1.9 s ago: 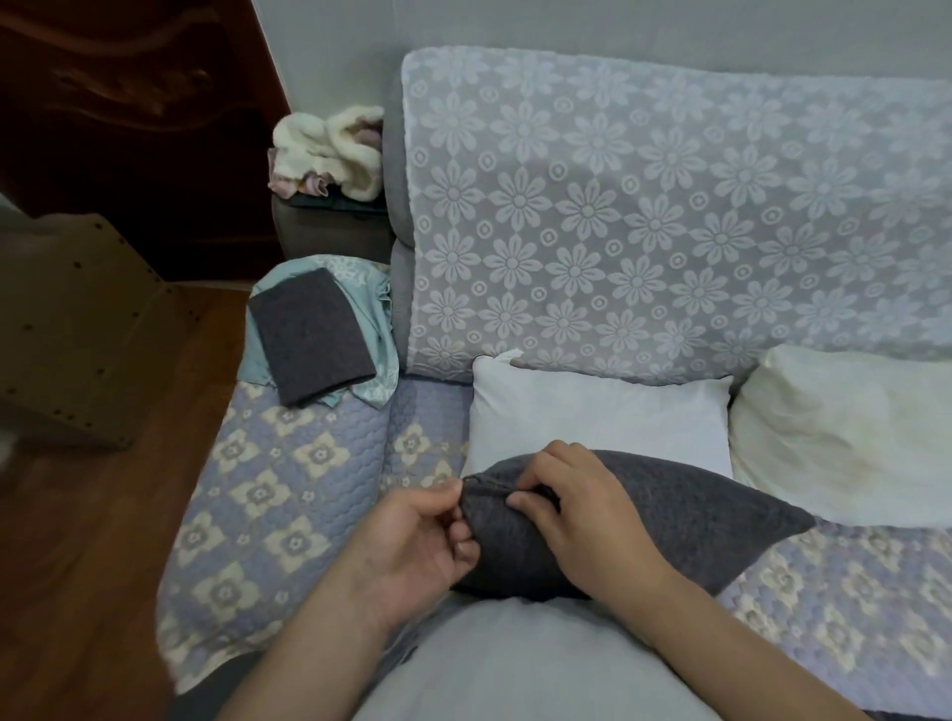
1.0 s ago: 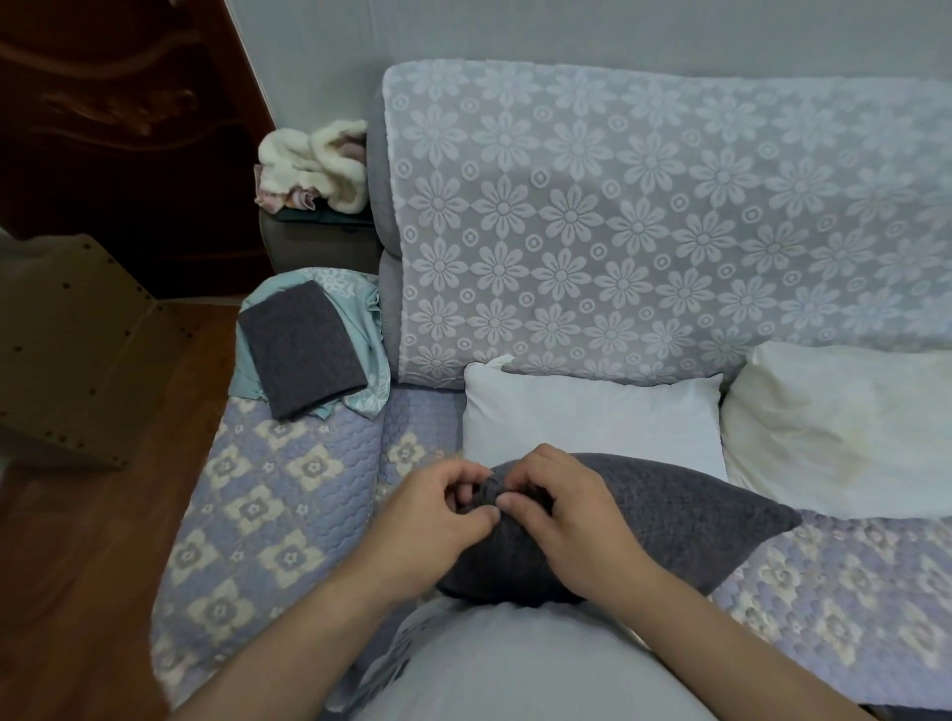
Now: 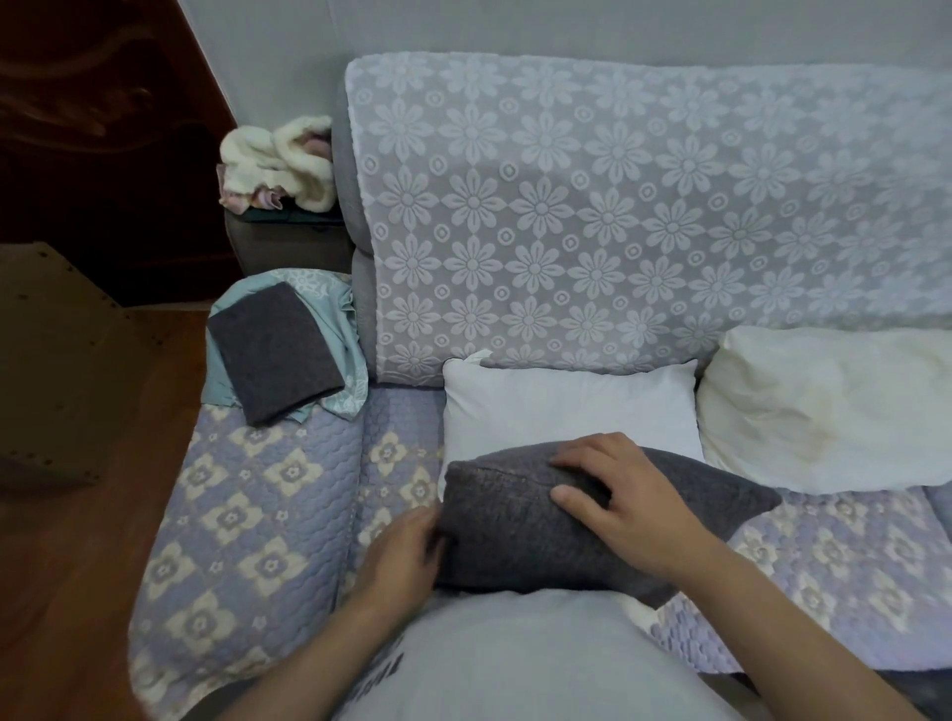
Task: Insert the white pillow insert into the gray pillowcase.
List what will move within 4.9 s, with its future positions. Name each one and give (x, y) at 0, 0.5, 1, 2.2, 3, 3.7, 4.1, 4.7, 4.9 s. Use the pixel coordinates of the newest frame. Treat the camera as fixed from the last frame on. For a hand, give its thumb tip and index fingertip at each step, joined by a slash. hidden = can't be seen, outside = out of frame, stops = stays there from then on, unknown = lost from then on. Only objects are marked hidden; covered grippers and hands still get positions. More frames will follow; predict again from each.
gray pillowcase: (573, 528) (586, 526) (637, 508) (559, 520) (509, 501) (590, 545) (585, 529) (579, 511) (561, 509)
white pillow insert with red piping: hidden hidden hidden hidden hidden (620, 533) (578, 589) (559, 559) (545, 562)
left hand: (437, 538)/(453, 527) (462, 527)/(473, 521) (489, 556)/(457, 541) (482, 472)/(472, 473) (390, 458)/(400, 444) (447, 497)/(439, 478) (476, 558)/(457, 517) (401, 533)/(403, 544) (402, 588)/(407, 582)
right hand: (558, 482)/(553, 469) (563, 474)/(559, 460) (516, 508)/(534, 453) (690, 419)/(686, 421) (651, 444)/(615, 452) (485, 522)/(484, 530) (653, 648)/(629, 576) (603, 574)/(573, 525) (570, 562)/(550, 527)

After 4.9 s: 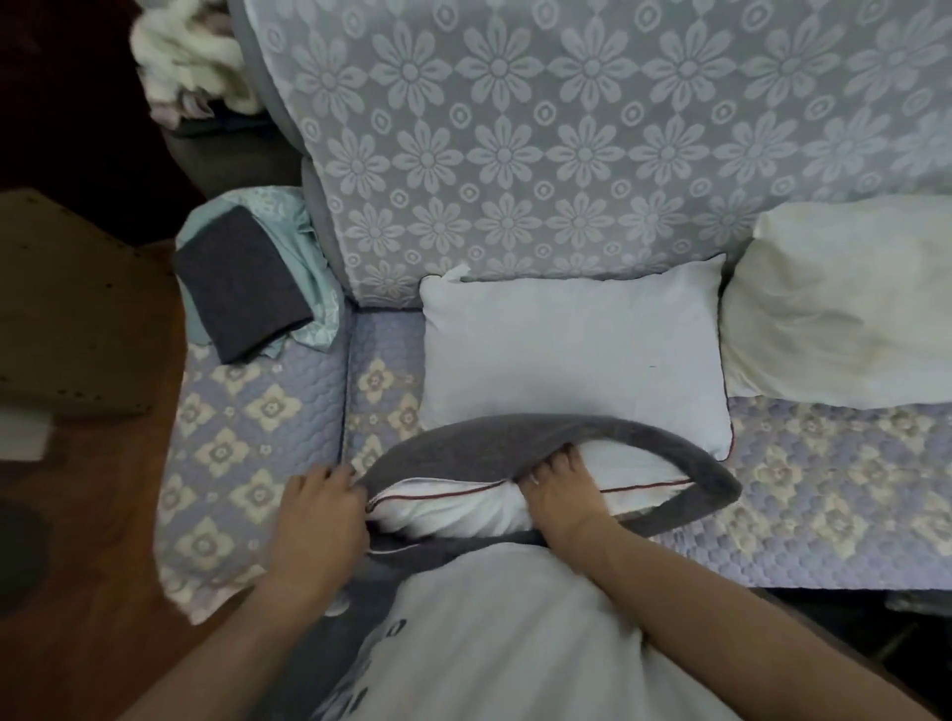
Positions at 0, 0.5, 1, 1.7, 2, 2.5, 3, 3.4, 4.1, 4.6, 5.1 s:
gray pillowcase: (521, 446) (527, 437) (510, 447) (524, 449) (517, 450) (560, 449) (529, 445) (524, 435) (531, 435) (547, 446) (534, 454)
white pillow insert with red piping: (506, 498) (539, 478) (526, 507) (540, 497) (538, 500) (544, 510) (563, 487) (535, 479) (534, 479) (551, 488) (568, 497)
left hand: (336, 532)/(342, 526) (346, 458)/(329, 452) (357, 483)/(359, 482) (363, 478)/(369, 509) (369, 483)/(365, 494) (421, 485)/(446, 447) (458, 508)/(464, 508) (450, 533)/(447, 518) (480, 529)/(469, 531) (488, 492)/(480, 497) (510, 532)/(496, 529)
right hand: (531, 500)/(516, 461) (460, 507)/(433, 491) (384, 557)/(371, 559) (355, 485)/(368, 490) (403, 499)/(407, 491) (725, 551)/(724, 508) (756, 455)/(743, 453) (731, 478)/(703, 461) (673, 507)/(671, 505) (682, 524)/(665, 502) (602, 535)/(586, 518)

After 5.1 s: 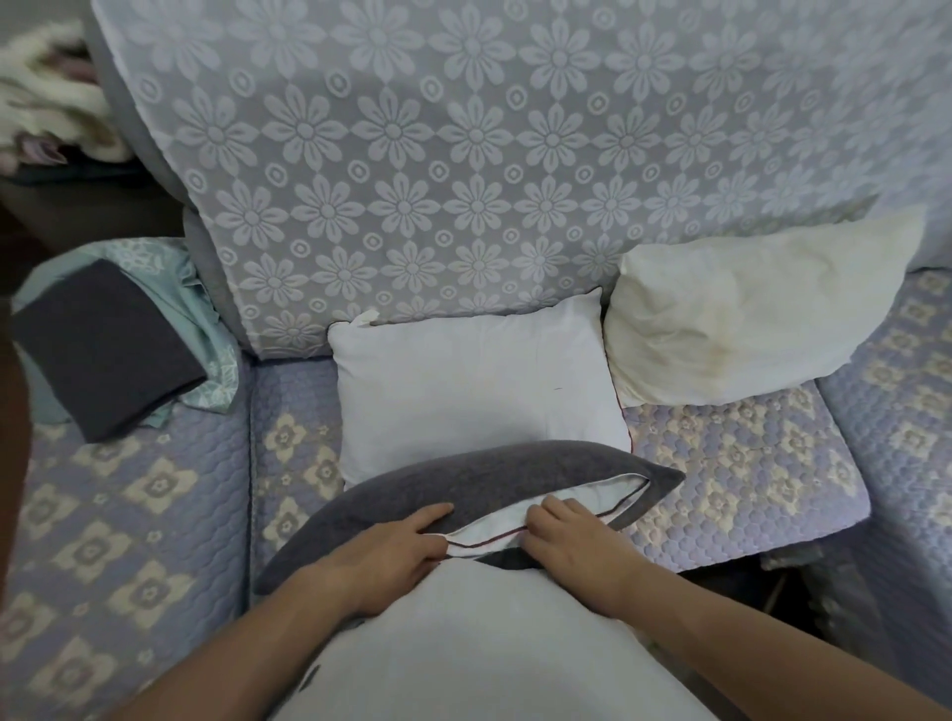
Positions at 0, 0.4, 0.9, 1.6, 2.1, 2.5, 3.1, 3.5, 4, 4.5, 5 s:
gray pillowcase: (469, 488) (471, 495) (463, 519) (458, 533) (475, 511) (466, 499) (458, 515) (448, 518) stops
white pillow insert with red piping: (506, 523) (537, 519) (515, 552) (496, 557) (484, 533) (463, 532) (461, 544) (450, 551) (446, 555) (454, 552) (470, 548)
left hand: (458, 569)/(441, 570) (451, 590)/(455, 582) (423, 586)/(414, 585) (421, 606)/(404, 613) (406, 579)/(402, 554) (269, 589)/(273, 557) (239, 597)/(246, 588) (239, 598)/(243, 588) (268, 581)/(295, 588) (257, 584)/(277, 609) (255, 594)/(266, 609)
right hand: (539, 553)/(523, 540) (464, 580)/(451, 555) (648, 573)/(621, 523) (603, 519)/(598, 528) (602, 480)/(606, 479) (568, 480)/(569, 468) (284, 571)/(298, 575) (275, 585)/(288, 588) (269, 597)/(274, 597) (305, 580)/(313, 579) (348, 575)/(354, 578)

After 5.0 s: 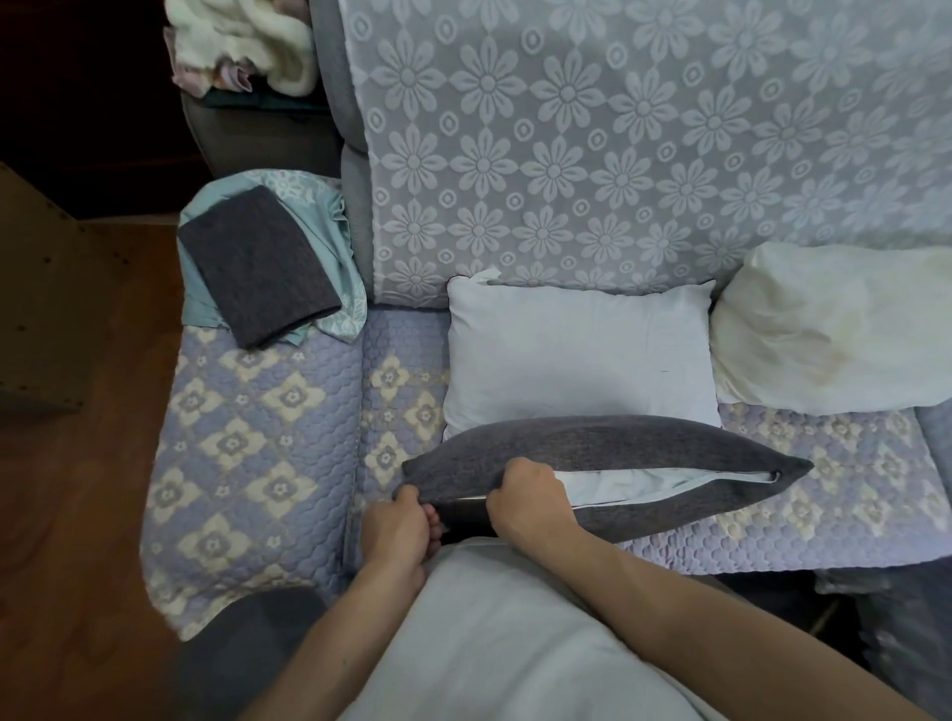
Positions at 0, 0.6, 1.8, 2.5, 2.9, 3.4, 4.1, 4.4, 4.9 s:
gray pillowcase: (602, 458) (597, 461) (576, 464) (591, 464) (602, 448) (607, 455) (582, 449) (585, 448) (595, 449)
white pillow insert with red piping: (625, 485) (633, 482) (679, 462) (681, 467) (683, 451) (690, 466) hidden hidden hidden
left hand: (413, 493)/(429, 506) (405, 492)/(421, 502) (392, 468)/(373, 480) (483, 499)/(482, 453) (575, 510)/(570, 476) (558, 504)/(560, 500) (540, 477)/(541, 475) (539, 480)/(535, 472) (547, 488)/(547, 476)
right hand: (507, 489)/(508, 494) (534, 487)/(535, 499) (621, 471)/(621, 483) (592, 474)/(606, 476) (602, 466)/(623, 472) (620, 473)/(623, 474) (740, 453)/(741, 457) (763, 456)/(750, 460) (787, 455)/(795, 460)

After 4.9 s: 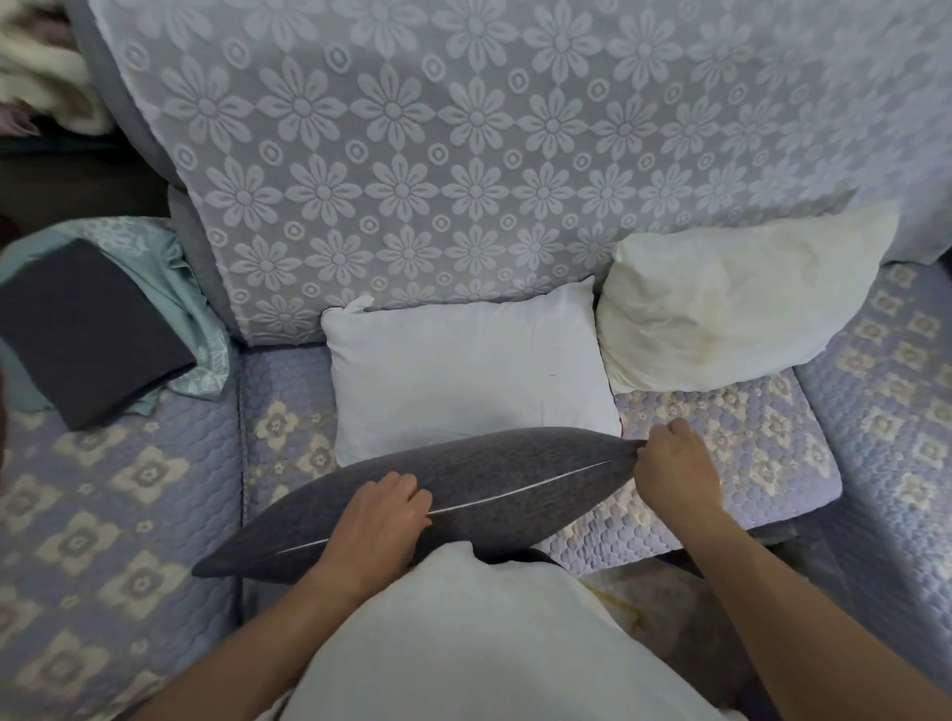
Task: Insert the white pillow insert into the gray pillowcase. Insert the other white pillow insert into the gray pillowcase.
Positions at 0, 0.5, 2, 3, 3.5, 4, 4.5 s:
gray pillowcase: (449, 494) (446, 493) (504, 511) (444, 476) stops
white pillow insert with red piping and tag: (469, 372) (469, 372) (477, 370) (452, 355) (440, 350) (447, 351) (447, 351)
left hand: (421, 535)/(415, 524) (290, 519)/(301, 514) (455, 477)/(442, 473) (246, 380)/(249, 387) (224, 461)/(217, 464) (92, 404)/(64, 421) (69, 379)/(76, 385)
right hand: (653, 455)/(657, 460) (585, 476)/(573, 472) (495, 332)/(500, 324) (469, 254)/(478, 230) (411, 349)/(424, 336) (327, 389)/(327, 341) (342, 366)/(352, 339)

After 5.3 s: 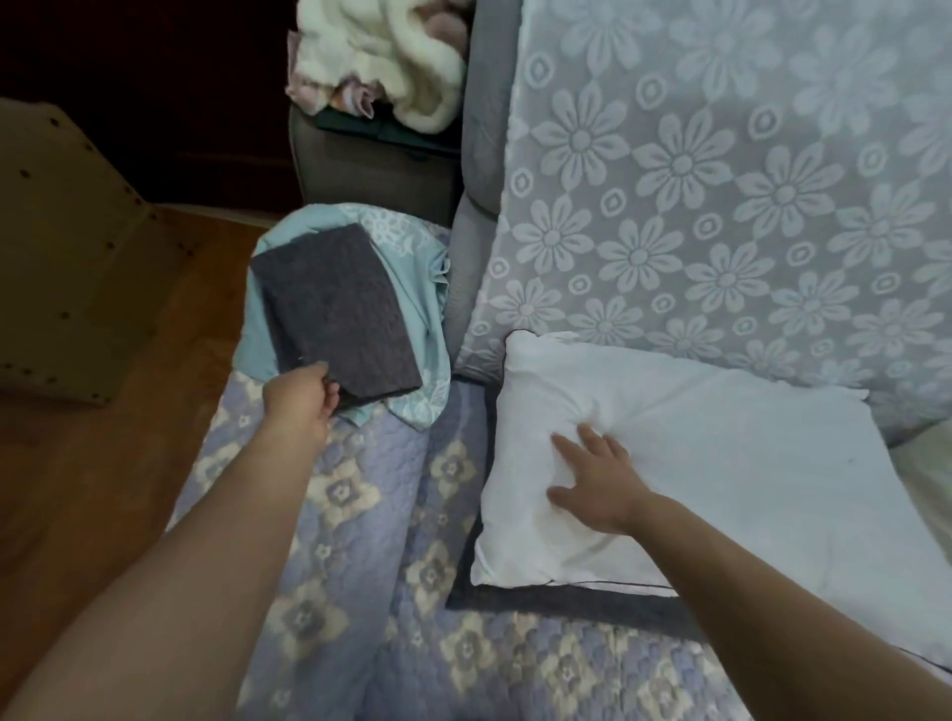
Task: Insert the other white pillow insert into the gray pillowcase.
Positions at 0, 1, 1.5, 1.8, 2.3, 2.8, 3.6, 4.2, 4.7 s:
second gray pillowcase: (335, 315) outside outside outside outside hidden outside outside outside

